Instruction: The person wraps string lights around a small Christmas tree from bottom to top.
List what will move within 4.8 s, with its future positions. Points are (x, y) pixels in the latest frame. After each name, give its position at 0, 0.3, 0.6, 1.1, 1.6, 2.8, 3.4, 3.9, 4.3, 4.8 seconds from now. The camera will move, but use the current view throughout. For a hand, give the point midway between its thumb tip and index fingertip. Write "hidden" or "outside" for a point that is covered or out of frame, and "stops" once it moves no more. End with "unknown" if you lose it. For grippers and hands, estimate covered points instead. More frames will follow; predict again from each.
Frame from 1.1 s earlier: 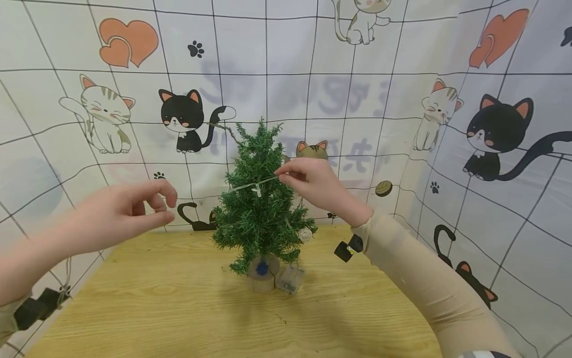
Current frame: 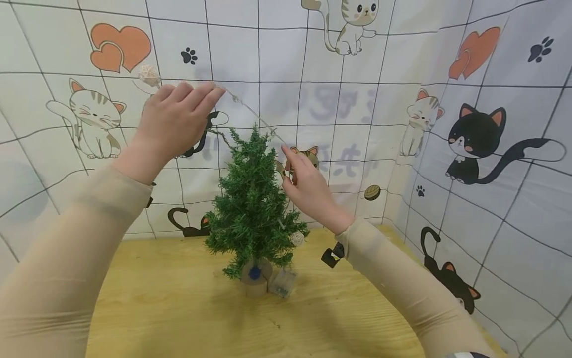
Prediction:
string lights with white woven balls: (266, 127) (268, 132) (270, 131) (269, 135) (269, 133) (270, 160) (254, 178) (247, 186) (220, 187) (222, 181)
left hand: (217, 96) (221, 98) (221, 93) (213, 98) (220, 99) (230, 154) (204, 184) (202, 201) (206, 192) (205, 185)
right hand: (288, 160) (285, 160) (285, 157) (286, 160) (284, 158) (278, 171) (277, 179) (281, 178) (262, 180) (245, 186)

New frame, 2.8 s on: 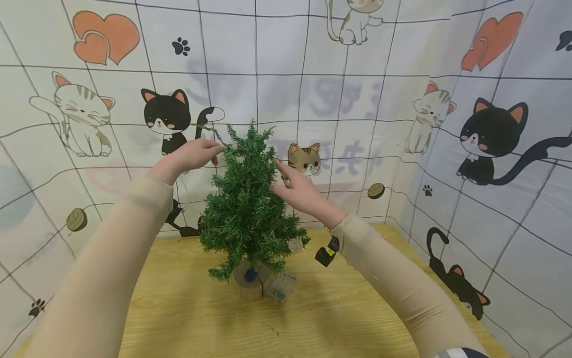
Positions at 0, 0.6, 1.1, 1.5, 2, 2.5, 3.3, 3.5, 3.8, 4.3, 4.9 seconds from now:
string lights with white woven balls: (268, 159) (251, 178) (243, 188) (213, 189) (215, 183) (222, 198) (207, 200) (210, 201) (225, 196) (262, 176) (274, 167)
left hand: (226, 152) (198, 185) (194, 205) (199, 196) (197, 189) (222, 203) (198, 189) (200, 198) (218, 186) (261, 148) (250, 109)
right hand: (277, 171) (276, 180) (280, 179) (259, 183) (241, 190) (223, 201) (226, 214) (221, 218) (220, 209) (260, 174) (283, 158)

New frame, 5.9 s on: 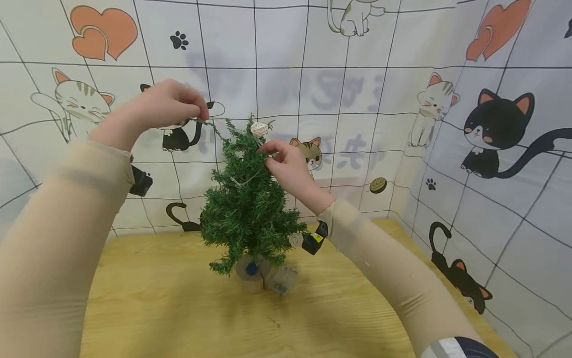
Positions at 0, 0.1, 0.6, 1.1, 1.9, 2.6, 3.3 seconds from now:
left hand: (206, 113) (205, 108) (213, 143) (233, 146) (235, 147) (240, 144) (228, 157)
right hand: (266, 155) (265, 156) (282, 145) (280, 137) (273, 139) (274, 139) (278, 128)

